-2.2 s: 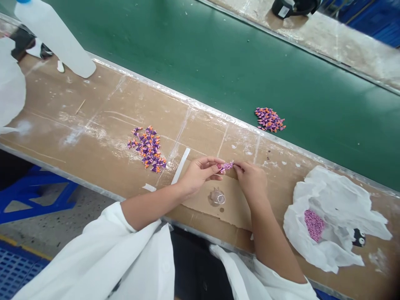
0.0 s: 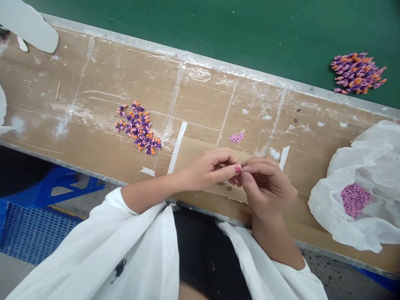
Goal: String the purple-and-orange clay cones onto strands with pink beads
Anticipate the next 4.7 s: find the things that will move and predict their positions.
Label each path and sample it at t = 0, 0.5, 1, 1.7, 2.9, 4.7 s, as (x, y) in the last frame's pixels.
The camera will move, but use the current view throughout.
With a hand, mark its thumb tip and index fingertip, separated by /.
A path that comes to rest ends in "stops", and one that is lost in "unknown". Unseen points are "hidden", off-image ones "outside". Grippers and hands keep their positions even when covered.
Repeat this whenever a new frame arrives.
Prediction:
purple-and-orange clay cone: hidden hidden (231, 145) (232, 148) (240, 165) (206, 111)
small pink bead: (242, 168) (256, 174) (232, 174) (229, 174) (243, 170) hidden
left hand: (251, 170)/(234, 177) (246, 165)/(238, 171) (237, 151)/(237, 136) (239, 152)/(234, 146) (244, 164)/(239, 160) (146, 126)/(143, 121)
right hand: (239, 172)/(241, 173) (251, 172)/(253, 178) (232, 176)/(238, 182) (230, 176)/(233, 182) (240, 171)/(244, 176) (245, 173)/(257, 184)

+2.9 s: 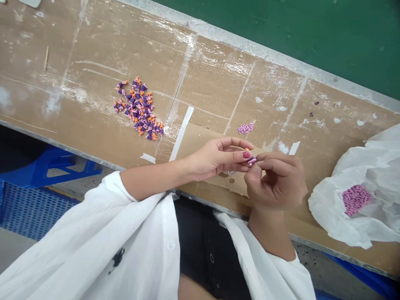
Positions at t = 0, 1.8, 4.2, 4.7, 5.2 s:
purple-and-orange clay cone: (249, 157) (216, 94) stops
left hand: (258, 155)/(250, 151) (147, 108)/(144, 102) unknown
right hand: (248, 163)/(254, 169) (251, 166)/(264, 178) unknown

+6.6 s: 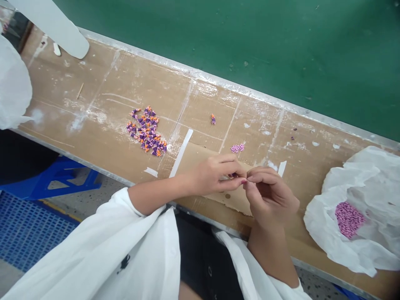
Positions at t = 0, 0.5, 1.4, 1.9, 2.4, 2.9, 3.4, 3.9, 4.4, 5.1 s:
purple-and-orange clay cone: (233, 176) (233, 168) (235, 154) (241, 169) (240, 170) (242, 173) (243, 175) (242, 174) (241, 173) (209, 113)
small pink bead: (246, 181) (248, 180) (238, 181) (247, 176) (246, 178) (247, 180) (248, 183) (246, 182) (245, 180) hidden
left hand: (246, 182)/(240, 184) (246, 179)/(242, 180) (245, 160)/(236, 154) (250, 174)/(240, 167) (252, 180)/(239, 168) (252, 178)/(240, 172) (253, 183)/(241, 175) (253, 180)/(241, 174) (253, 178)/(240, 173) (202, 112)/(208, 101)
right hand: (245, 179)/(245, 184) (248, 180)/(250, 187) (241, 180)/(240, 187) (246, 179)/(245, 182) (245, 179)/(245, 182) (246, 181)/(247, 185) (248, 183)/(248, 188) (246, 183)/(246, 187) (243, 181)/(243, 185) (241, 152)/(240, 153)

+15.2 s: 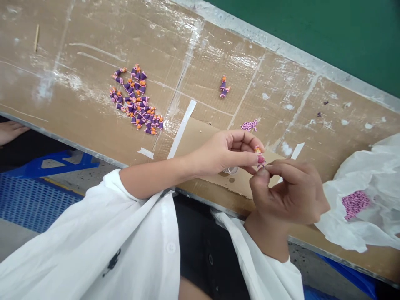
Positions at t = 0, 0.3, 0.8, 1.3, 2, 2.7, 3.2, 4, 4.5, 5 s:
small pink bead: (264, 165) (266, 164) (266, 165) (266, 167) (269, 164) (271, 165) (274, 168) (272, 168) (266, 168) (269, 168)
left hand: (286, 171)/(258, 154) (285, 170)/(263, 155) (288, 169)/(261, 155) (288, 177)/(262, 157) (287, 170)/(261, 154) (285, 166)/(260, 156) (286, 168)/(260, 160) (292, 180)/(257, 158) (289, 176)/(253, 157) (289, 162)/(255, 155)
right hand: (264, 167)/(259, 174) (266, 166)/(264, 171) (267, 167)/(264, 173) (267, 168)/(264, 179) (260, 164)/(268, 166) (268, 166)/(276, 174) (267, 167)/(280, 174) (264, 169)/(270, 174) (260, 169)/(265, 173) (260, 169)/(275, 166)

